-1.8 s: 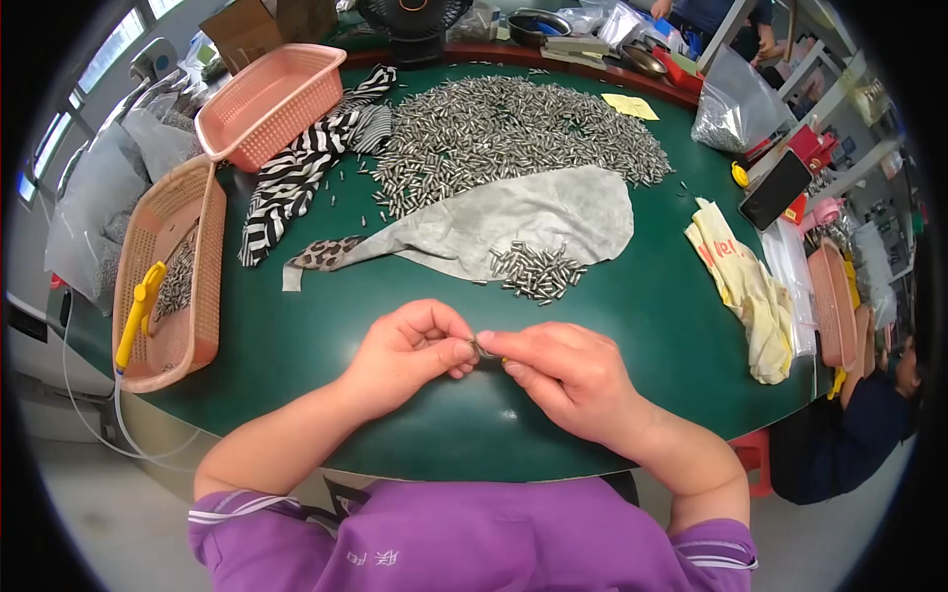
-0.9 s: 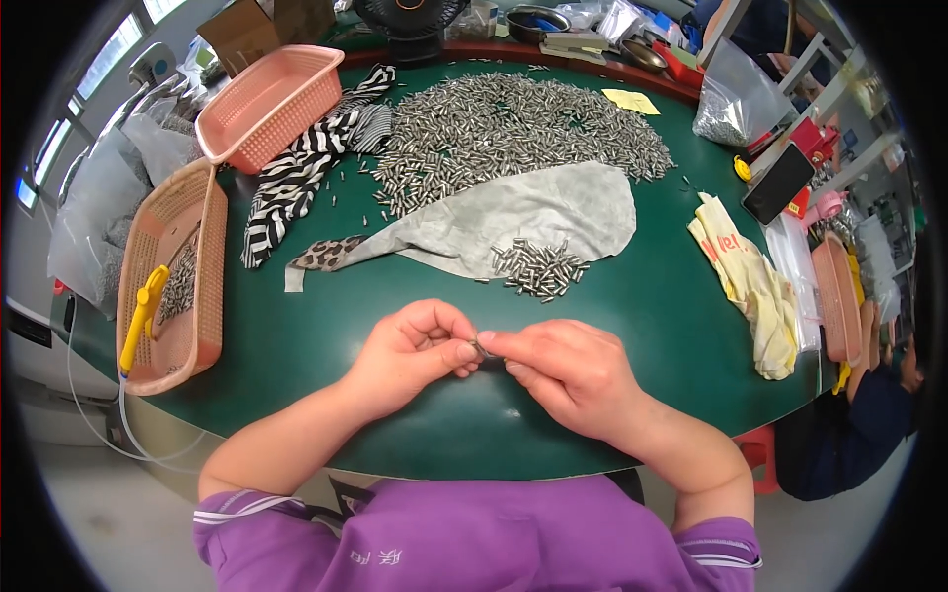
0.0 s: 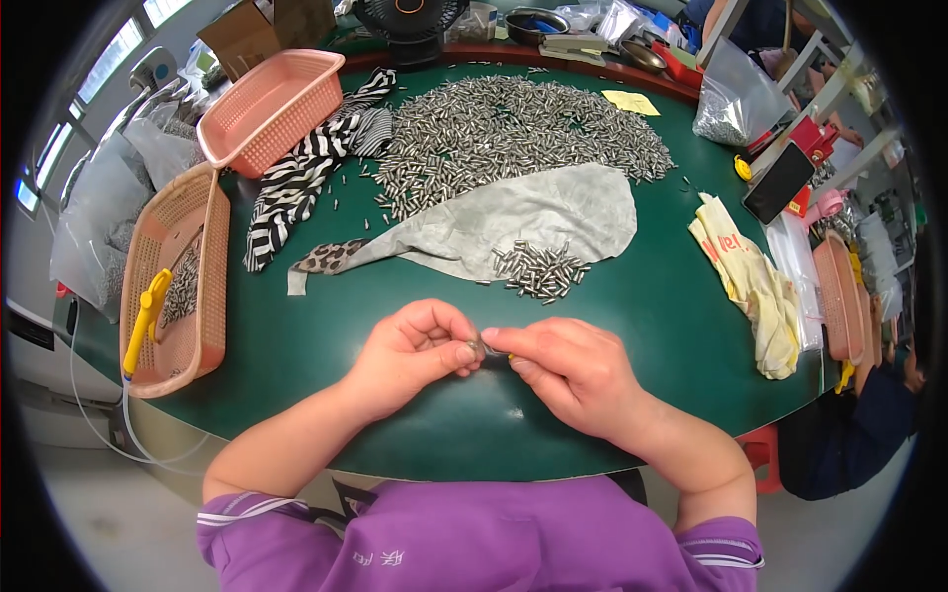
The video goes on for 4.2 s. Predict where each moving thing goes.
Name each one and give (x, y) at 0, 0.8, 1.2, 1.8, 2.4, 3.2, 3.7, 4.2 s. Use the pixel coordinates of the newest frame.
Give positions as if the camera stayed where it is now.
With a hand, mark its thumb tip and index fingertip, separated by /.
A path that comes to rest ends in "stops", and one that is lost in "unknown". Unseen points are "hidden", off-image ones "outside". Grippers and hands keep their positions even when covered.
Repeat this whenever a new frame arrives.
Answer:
yellow utility knife: (511, 357) (507, 355) (529, 340) (502, 357) (502, 360) (497, 356) (502, 363) (503, 347)
left hand: (465, 348)/(466, 336) (472, 352)/(463, 329) (472, 358)/(471, 349) (474, 356)/(470, 349) (475, 357)/(469, 347) (471, 360)/(461, 346) (473, 364)/(458, 350) (469, 364)/(458, 355)

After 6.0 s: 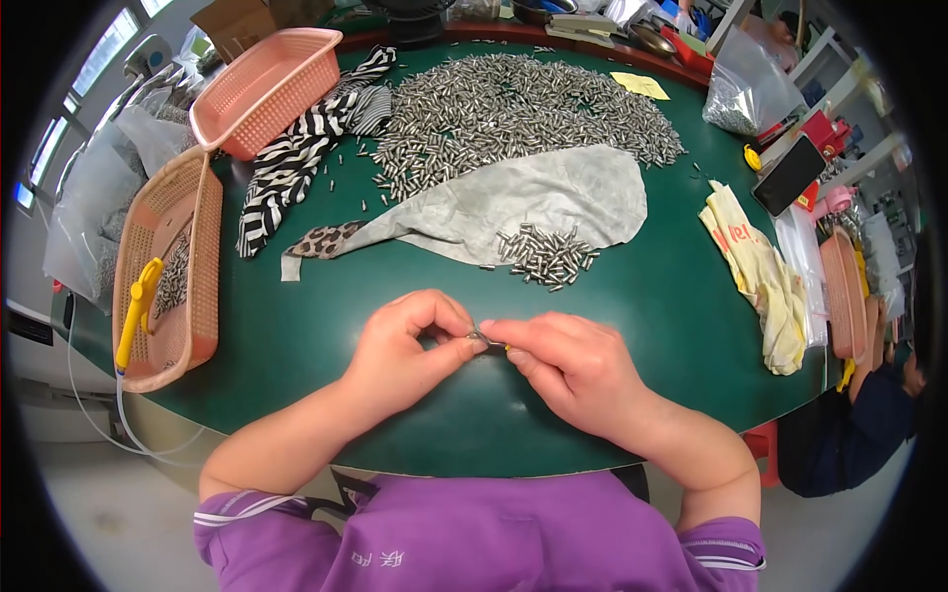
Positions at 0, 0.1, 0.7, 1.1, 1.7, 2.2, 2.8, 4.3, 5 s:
yellow utility knife: (505, 348) (505, 347) (506, 344) (507, 342) (531, 329) (502, 346) (506, 345) (523, 328) (519, 333)
left hand: (470, 344)/(457, 337) (472, 343)/(459, 335) (474, 350)/(466, 343) (476, 345)/(471, 335) (481, 351)/(477, 344) (474, 344)/(471, 337) (477, 344)/(473, 337) (390, 274)/(400, 265) (231, 235)/(242, 235)
right hand: (511, 355)/(490, 327) (510, 356)/(489, 327) (522, 339)/(497, 310) (524, 347)/(496, 324) (526, 346)/(495, 324) (517, 356)/(491, 330) (512, 353)/(492, 328) (514, 337)/(521, 322) (507, 346)/(522, 329)

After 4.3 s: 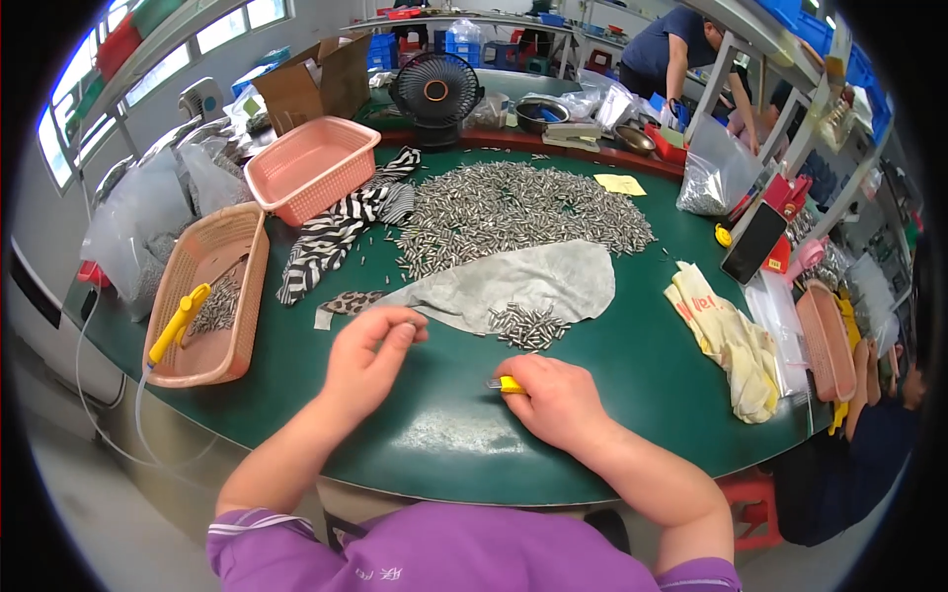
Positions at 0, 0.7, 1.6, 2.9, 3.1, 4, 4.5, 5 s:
yellow utility knife: (511, 385) (508, 390) (516, 412) (521, 382) (506, 393) (525, 376) (497, 392) (501, 385)
left hand: (410, 329)/(418, 324) (290, 277)/(294, 281) (477, 309)/(479, 300) (476, 401)/(481, 389) (471, 393)/(475, 381) stops
right hand: (503, 392)/(509, 379) (498, 400)/(511, 386) (491, 428)/(495, 416) (501, 397)/(488, 365) (506, 397)/(486, 370) (512, 395)/(490, 372) (505, 400)/(486, 376) (508, 394)/(492, 367)

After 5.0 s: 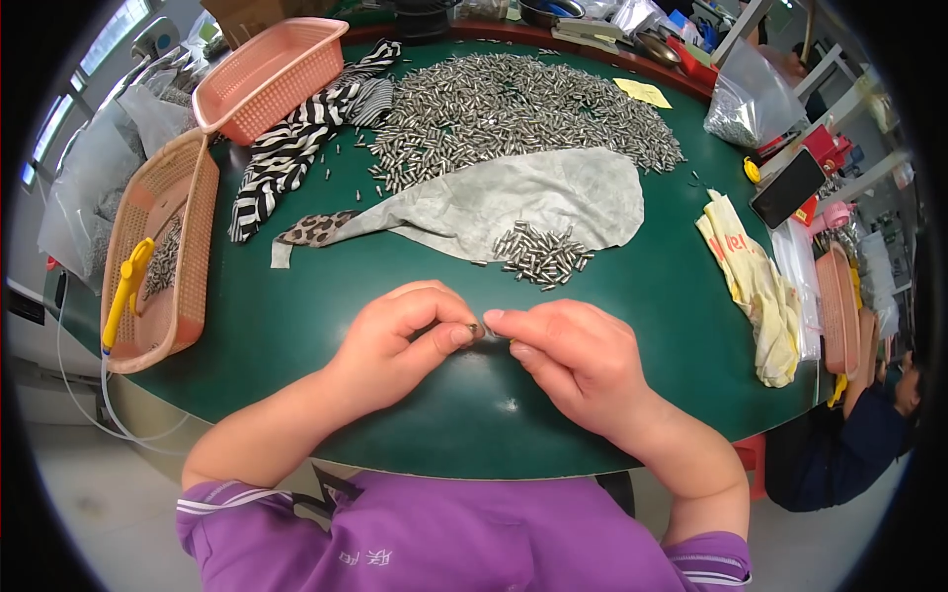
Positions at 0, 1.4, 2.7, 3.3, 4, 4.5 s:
yellow utility knife: (504, 337) hidden (495, 338) (532, 334) (527, 336) (541, 355)
right hand: (511, 346)/(493, 316) (523, 336)/(501, 308) (513, 348)/(489, 319) (524, 347)/(488, 320) (516, 357)/(483, 329) (512, 358)/(512, 314)

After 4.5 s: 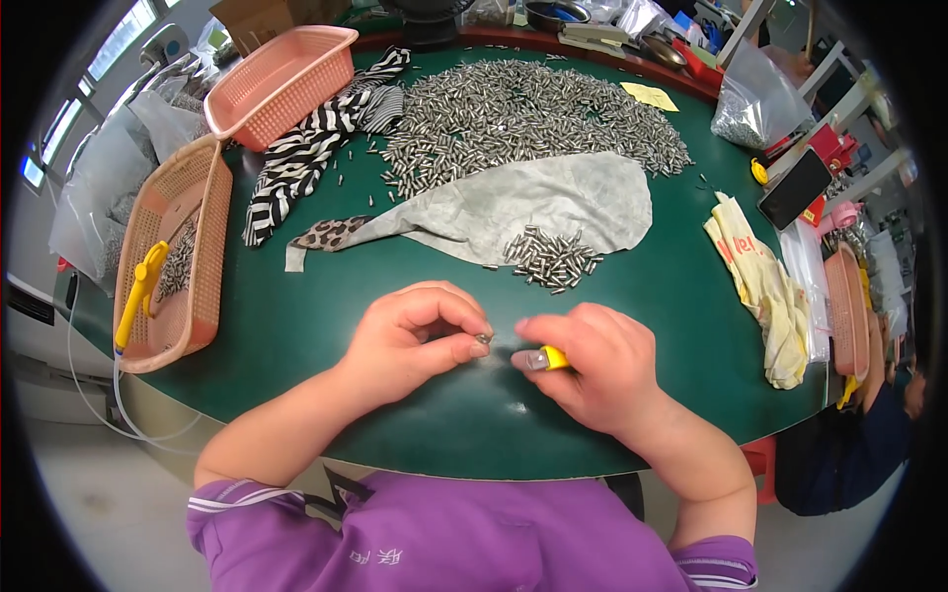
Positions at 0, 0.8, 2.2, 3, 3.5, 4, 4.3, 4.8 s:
yellow utility knife: (552, 357) (542, 372) (526, 345) (505, 344) (504, 346) (499, 338) (504, 347) (539, 333)
small metal cylinder: (483, 339) (481, 306) (477, 296) (472, 332) stops
left hand: (478, 352)/(479, 336) (472, 320)/(474, 310) (468, 298)/(464, 283) (460, 338)/(463, 321) stops
right hand: (524, 360)/(523, 316) (522, 365)/(519, 347) (508, 365)/(503, 329) (515, 354)/(496, 324) stops

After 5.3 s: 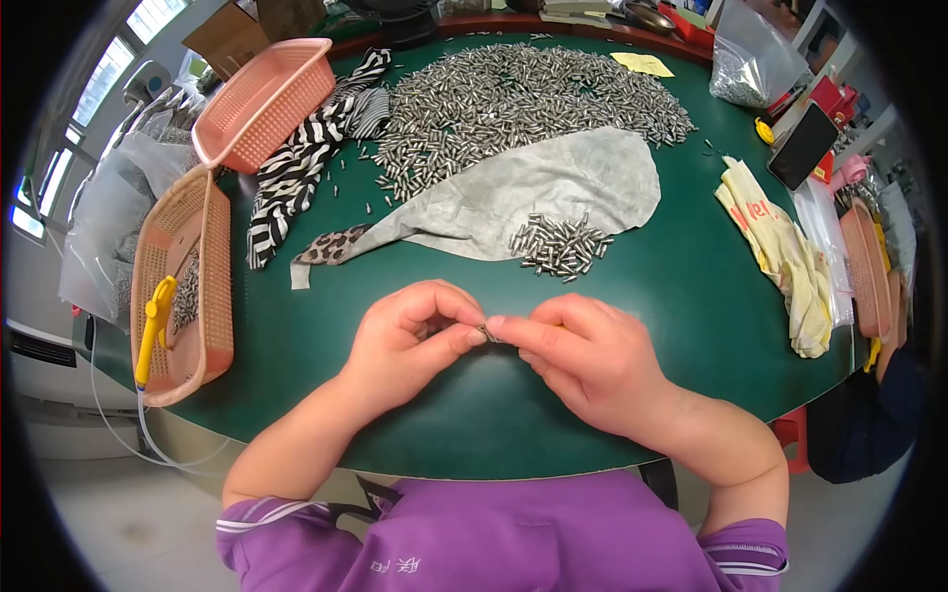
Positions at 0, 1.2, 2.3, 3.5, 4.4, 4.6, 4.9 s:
yellow utility knife: (502, 339) (549, 328) (512, 335) (553, 325) (504, 340) (505, 339) (526, 312)
right hand: (532, 350)/(498, 323) (541, 347)/(496, 323) (541, 342)/(503, 316) (537, 350)/(501, 324) (538, 350)/(501, 323) (537, 351)/(500, 323) (542, 327)/(514, 299)

